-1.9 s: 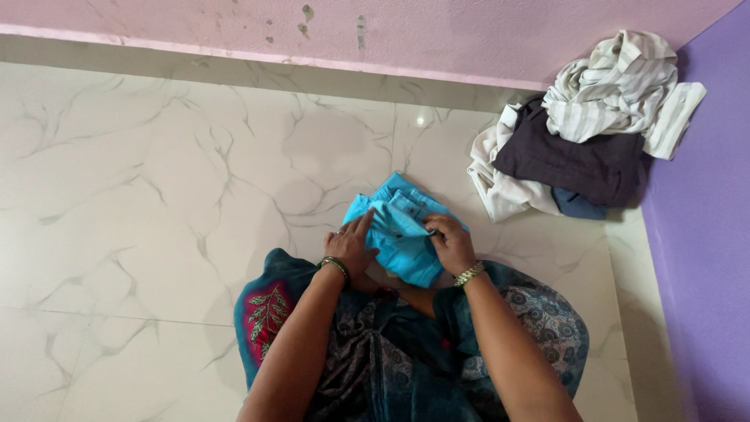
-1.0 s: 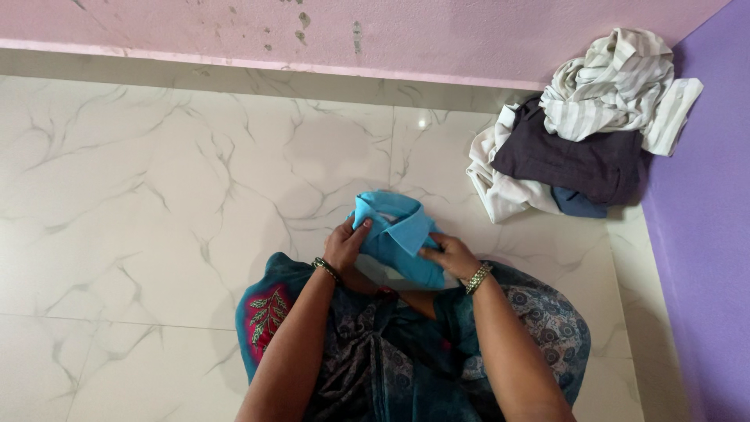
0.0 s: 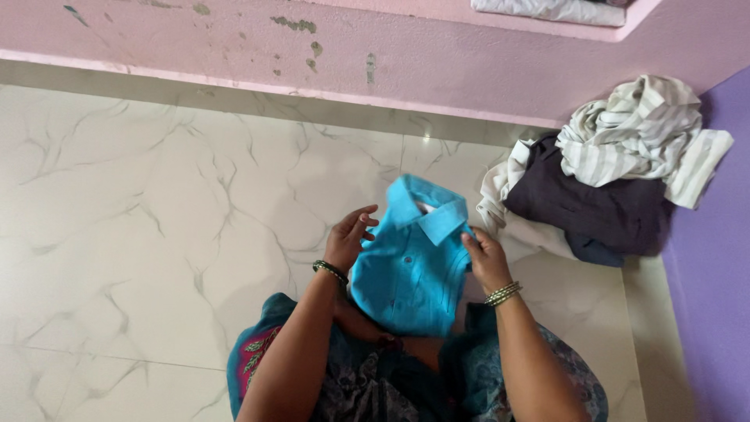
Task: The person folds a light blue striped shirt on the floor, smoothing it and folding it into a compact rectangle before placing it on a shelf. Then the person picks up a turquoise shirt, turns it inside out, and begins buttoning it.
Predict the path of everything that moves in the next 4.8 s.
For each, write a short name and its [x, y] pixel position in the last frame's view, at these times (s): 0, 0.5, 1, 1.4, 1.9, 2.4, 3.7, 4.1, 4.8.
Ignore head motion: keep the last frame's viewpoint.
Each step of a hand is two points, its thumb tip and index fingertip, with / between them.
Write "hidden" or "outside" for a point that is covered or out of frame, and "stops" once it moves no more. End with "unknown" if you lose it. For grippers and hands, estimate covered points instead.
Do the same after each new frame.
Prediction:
turquoise shirt: [410, 260] [408, 263] [411, 264] [410, 261] [405, 267] [406, 274] [404, 278] [401, 274] [403, 263]
left hand: [366, 216]/[376, 209] [385, 246]/[381, 217] [392, 249]/[398, 233] [389, 235]/[395, 231] [383, 232]/[394, 232] [386, 241]/[393, 207] [404, 261]/[405, 250] [391, 235]/[388, 232] [348, 207]/[337, 187]
right hand: [461, 235]/[455, 233] [445, 250]/[438, 238] [465, 236]/[460, 230] [443, 235]/[459, 204] [427, 251]/[430, 244] [429, 246]/[426, 246] [415, 259]/[416, 252] [416, 266]/[414, 256] [459, 227]/[472, 206]

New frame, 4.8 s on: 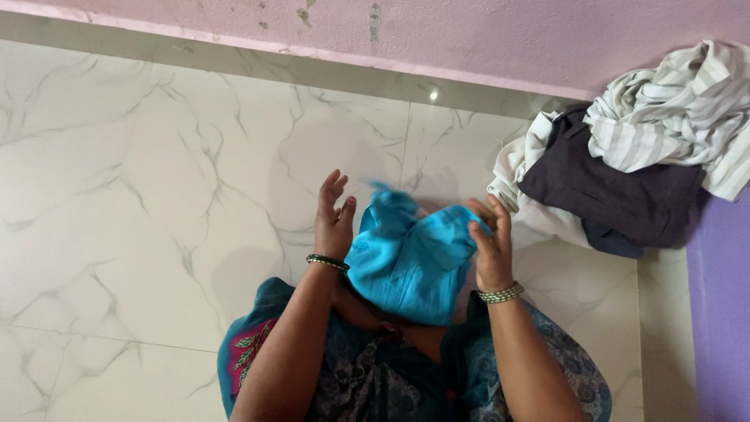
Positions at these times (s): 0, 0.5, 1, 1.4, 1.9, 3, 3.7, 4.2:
turquoise shirt: [410, 260] [411, 241] [415, 235] [416, 239] [415, 235] [417, 229] [421, 253] [420, 249]
left hand: [351, 199]/[340, 176] [400, 251]/[406, 239] [411, 250]/[407, 239] [414, 245]/[410, 244] [416, 245]/[416, 244] [420, 246]/[421, 243] [393, 225]/[392, 218] [388, 221]/[389, 212]
right hand: [473, 224]/[488, 200] [423, 253]/[421, 226] [422, 255]/[419, 241] [425, 251]/[424, 241] [422, 251]/[424, 246] [430, 245]/[426, 246] [468, 225]/[463, 232] [447, 235]/[447, 230]

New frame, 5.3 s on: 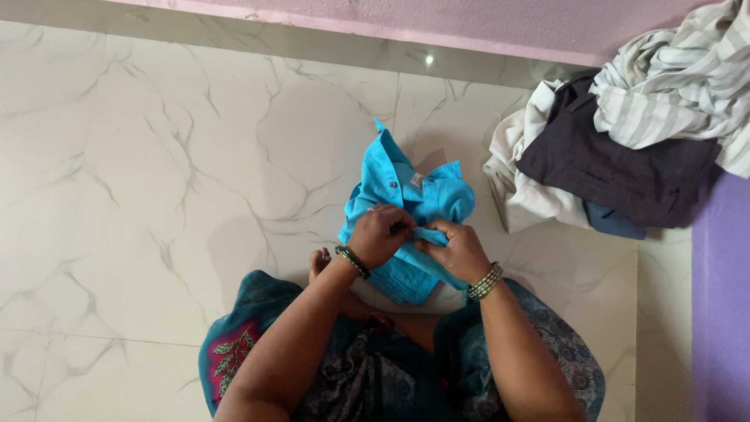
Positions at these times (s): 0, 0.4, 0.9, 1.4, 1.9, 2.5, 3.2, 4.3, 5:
turquoise shirt: [416, 223] [417, 218] [413, 209] [414, 210] [414, 210] [414, 211] [413, 208] [423, 229] [419, 225]
left hand: [407, 232]/[410, 225] [407, 224]/[408, 219] [420, 236]/[418, 220] [416, 234]/[413, 229] [413, 233]/[412, 232] [414, 234]/[412, 232] [412, 232]/[419, 218] [413, 227]/[416, 210] [411, 250]/[416, 235]
right hand: [419, 247]/[423, 234] [448, 225]/[439, 215] [436, 234]/[434, 231] [428, 240]/[427, 229] [421, 244]/[422, 234] [421, 244]/[425, 234] [437, 225]/[443, 218] [470, 209]/[492, 182] [431, 231]/[432, 224]

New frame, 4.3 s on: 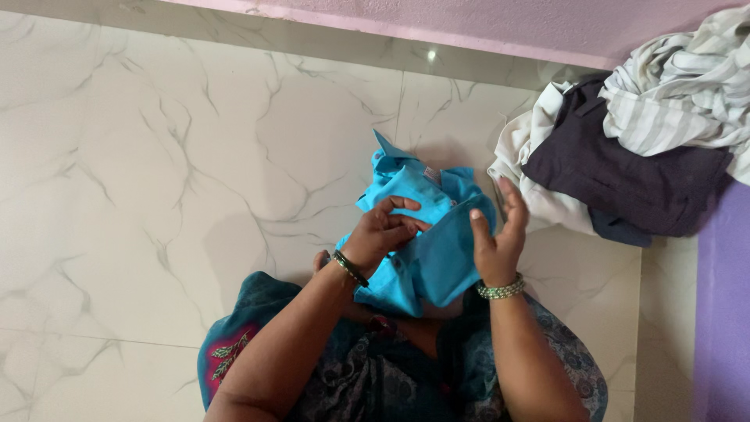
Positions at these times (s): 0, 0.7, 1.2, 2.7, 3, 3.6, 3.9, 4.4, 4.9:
left hand: [415, 227]/[417, 210] [412, 250]/[418, 234] [410, 246]/[419, 239] [423, 244]/[425, 236] [417, 236]/[419, 228] [419, 243]/[420, 233] [420, 239]/[418, 234] [419, 247]/[417, 243] [408, 227]/[409, 229]
right hand: [472, 209]/[496, 181] [433, 231]/[434, 224] [441, 245]/[437, 252] [437, 242]/[432, 242] [429, 241]/[428, 234] [430, 237]/[429, 233] [426, 244]/[425, 231] [427, 248]/[424, 237] [446, 233]/[440, 230]

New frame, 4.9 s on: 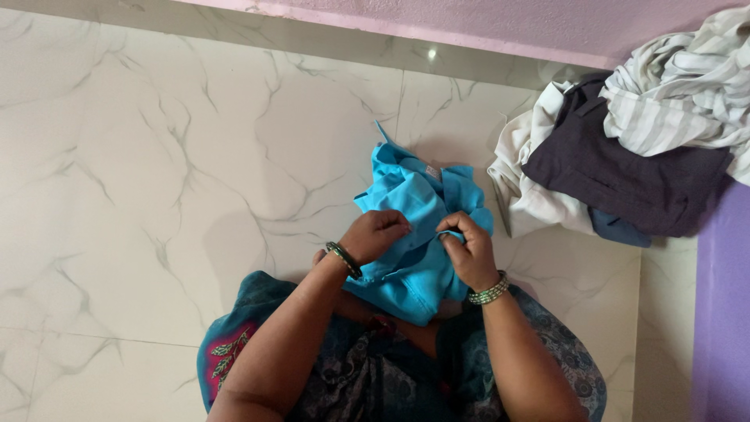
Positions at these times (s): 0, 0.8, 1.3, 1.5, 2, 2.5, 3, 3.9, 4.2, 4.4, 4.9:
turquoise shirt: [422, 232] [401, 226] [406, 226] [405, 226] [394, 232] [399, 246] [398, 267] [395, 266] [402, 269] [404, 270] [407, 272]
left hand: [407, 228]/[408, 230] [341, 193]/[339, 194] [382, 214]/[369, 170] [378, 228]/[383, 199] [398, 286]/[388, 284] [412, 303]/[408, 295] [363, 226]/[359, 226] [339, 215]/[334, 214] [357, 227]/[349, 230] [364, 236]/[355, 233] [367, 253]/[356, 256]
right hand: [445, 234]/[439, 231] [435, 249]/[437, 248] [445, 223]/[463, 192] [437, 230]/[457, 189] [430, 257]/[428, 253] [439, 259]/[449, 221] [433, 274]/[422, 279] [449, 274]/[444, 271] [436, 262]/[448, 232] [420, 268]/[443, 232] [441, 254]/[438, 235]

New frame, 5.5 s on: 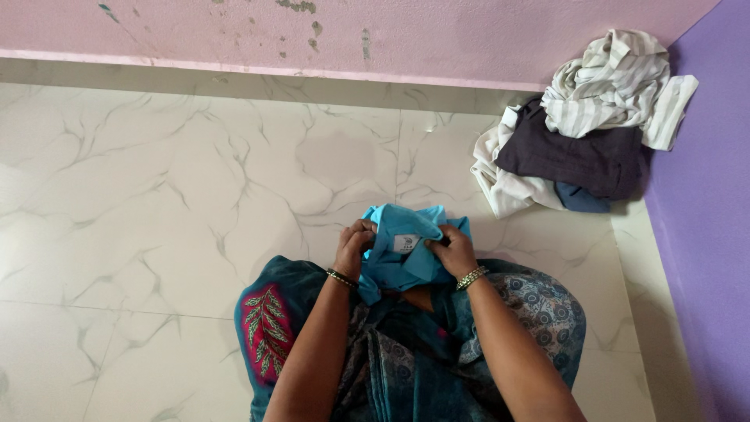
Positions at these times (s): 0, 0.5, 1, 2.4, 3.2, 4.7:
turquoise shirt: [405, 251] [408, 247] [408, 251] [412, 254] [405, 244] [397, 213]
left hand: [369, 233]/[375, 233] [375, 237]/[363, 214] [377, 243]/[381, 229] [397, 253]/[399, 241] [384, 211]/[374, 213] [318, 145]/[307, 141]
right hand: [426, 243]/[430, 233] [439, 236]/[445, 228] [443, 230]/[433, 226] [431, 245]/[425, 236] [435, 223]/[436, 217] [504, 211]/[506, 204]

